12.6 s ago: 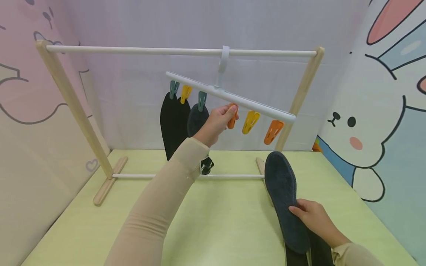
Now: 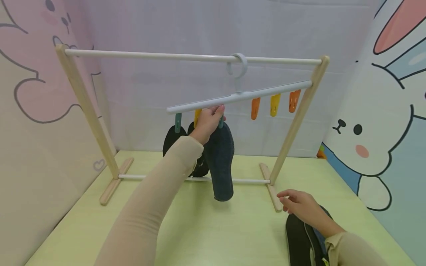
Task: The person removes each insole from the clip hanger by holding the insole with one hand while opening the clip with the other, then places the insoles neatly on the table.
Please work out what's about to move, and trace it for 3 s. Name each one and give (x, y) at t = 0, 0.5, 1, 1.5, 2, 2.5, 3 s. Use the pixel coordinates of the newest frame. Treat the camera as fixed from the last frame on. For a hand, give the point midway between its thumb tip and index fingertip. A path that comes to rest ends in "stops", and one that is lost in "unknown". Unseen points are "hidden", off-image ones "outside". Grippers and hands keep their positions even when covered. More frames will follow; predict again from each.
dark blue insole: (220, 160) (220, 160) (220, 160) (220, 160) (220, 160) (221, 167) (227, 169)
right hand: (276, 197) (253, 183) (243, 174) (234, 175) (235, 171) (228, 171) (233, 170)

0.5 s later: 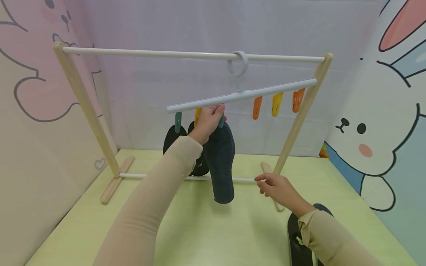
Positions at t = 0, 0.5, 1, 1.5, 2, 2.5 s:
dark blue insole: (221, 160) (221, 160) (221, 160) (221, 160) (222, 167) (229, 169)
right hand: (255, 182) (245, 174) (236, 175) (237, 171) (230, 170) (235, 169)

